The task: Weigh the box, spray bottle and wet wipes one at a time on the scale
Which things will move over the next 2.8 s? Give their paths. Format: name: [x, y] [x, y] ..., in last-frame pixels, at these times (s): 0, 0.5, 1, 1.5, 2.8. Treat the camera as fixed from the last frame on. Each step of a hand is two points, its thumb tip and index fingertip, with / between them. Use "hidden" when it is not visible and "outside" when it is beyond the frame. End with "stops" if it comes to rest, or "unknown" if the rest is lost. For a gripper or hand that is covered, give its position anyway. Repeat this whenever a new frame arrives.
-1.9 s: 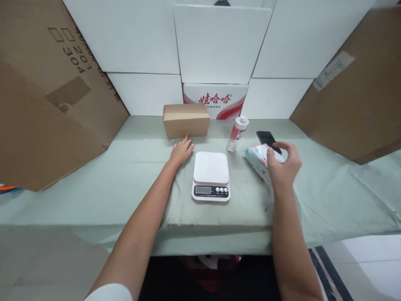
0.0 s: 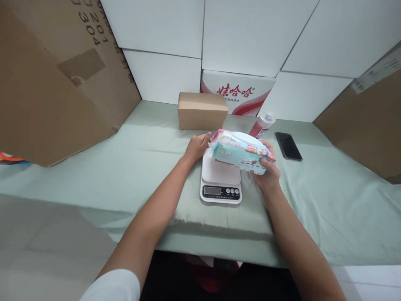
colorful wet wipes pack: [242, 152] [235, 157] [228, 163] [229, 164] [232, 164]
left hand: [211, 131]/[207, 146] [216, 135]/[206, 148] [212, 131]/[211, 145] [210, 129]/[210, 144] [212, 147]/[220, 146]
right hand: [258, 158]/[260, 142] [248, 170]/[254, 149] [237, 180]/[243, 156] [249, 179]/[251, 147] [232, 181]/[241, 149]

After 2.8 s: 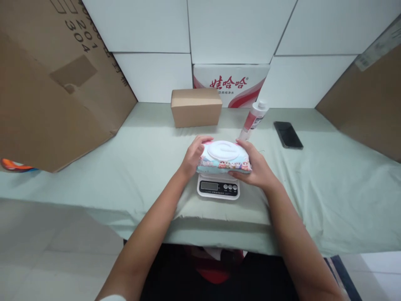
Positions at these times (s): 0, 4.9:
colorful wet wipes pack: [224, 157] [285, 167]

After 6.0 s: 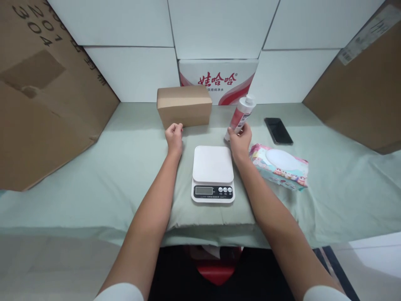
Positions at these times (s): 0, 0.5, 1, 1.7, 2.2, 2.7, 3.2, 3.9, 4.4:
colorful wet wipes pack: [279, 166] [279, 166] [279, 166] [279, 166] [279, 166] [279, 166] [282, 168] [221, 156] [215, 160]
white bottle with red label: [239, 119] [220, 135] [214, 141] [219, 134] [238, 110] [244, 114] stops
left hand: [182, 121]/[179, 133] [186, 121]/[180, 133] [185, 121]/[180, 133] [183, 123]/[180, 133] [183, 122]/[179, 132] [183, 121]/[179, 132] [260, 179]/[267, 140] [205, 173]/[200, 135] [202, 174]/[196, 138]
right hand: [228, 125]/[234, 121] [212, 156]/[212, 142] [211, 152]/[213, 131] [209, 142]/[219, 134] [232, 113]/[241, 104] [259, 125]/[274, 112] [282, 183]/[301, 155] [227, 171]/[235, 139] [232, 171]/[237, 140]

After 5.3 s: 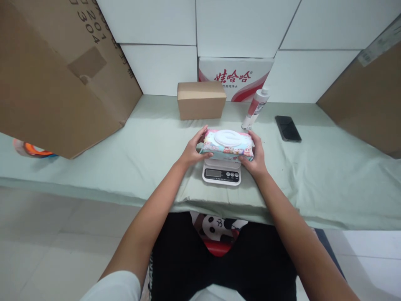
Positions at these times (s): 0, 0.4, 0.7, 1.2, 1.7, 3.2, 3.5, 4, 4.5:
small brown cardboard box: [201, 100] [201, 100] [201, 100] [201, 100] [201, 100] [202, 100] [209, 93] [234, 135] [232, 138]
colorful wet wipes pack: [226, 144] [226, 145] [227, 144] [227, 143] [229, 144] [293, 153] stops
left hand: [213, 157]/[208, 126] [213, 157]/[208, 126] [213, 157]/[208, 127] [212, 156]/[207, 127] [215, 157]/[211, 127] [170, 108]/[179, 105] [162, 108]/[181, 102] [180, 162]/[194, 143] [181, 161]/[193, 146]
right hand: [238, 157]/[247, 132] [236, 158]/[247, 132] [237, 158]/[247, 132] [237, 157]/[246, 131] [241, 157]/[249, 131] [218, 98]/[221, 92] [226, 105]/[238, 89] [256, 165]/[273, 143] [254, 167]/[268, 147]

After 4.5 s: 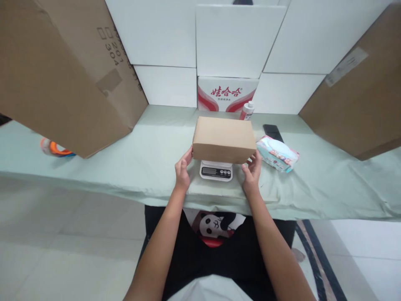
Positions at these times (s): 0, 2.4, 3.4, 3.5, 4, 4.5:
small brown cardboard box: [224, 140] [197, 111] stops
white bottle with red label: [246, 114] [246, 114] [237, 123] [229, 133] [221, 137] [243, 124]
right hand: [242, 164]/[253, 148] [224, 121]/[230, 110] [222, 139]/[227, 134] [218, 147]/[222, 141] [215, 152]/[218, 141] [231, 135]/[238, 131]

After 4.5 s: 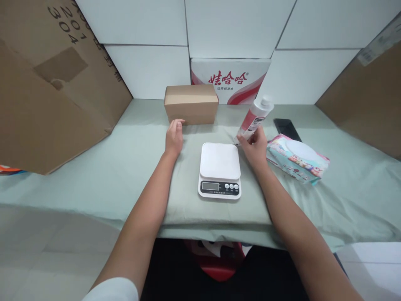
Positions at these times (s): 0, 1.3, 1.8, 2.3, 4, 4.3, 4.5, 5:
colorful wet wipes pack: [298, 160] [298, 160] [299, 160] [232, 152] [285, 154] [294, 158] stops
left hand: [178, 121]/[186, 124] [237, 133]/[237, 134] [283, 137]/[285, 148] [205, 151]/[209, 141] [272, 144]/[261, 133] [286, 146]/[279, 140] [281, 145]/[278, 141] [187, 127]/[192, 126]
right hand: [237, 136]/[245, 131] [315, 150]/[348, 130] [315, 161]/[323, 156] [248, 148]/[255, 132] [303, 153]/[303, 142] [314, 159]/[311, 149] [303, 162]/[304, 148] [248, 126]/[260, 116]

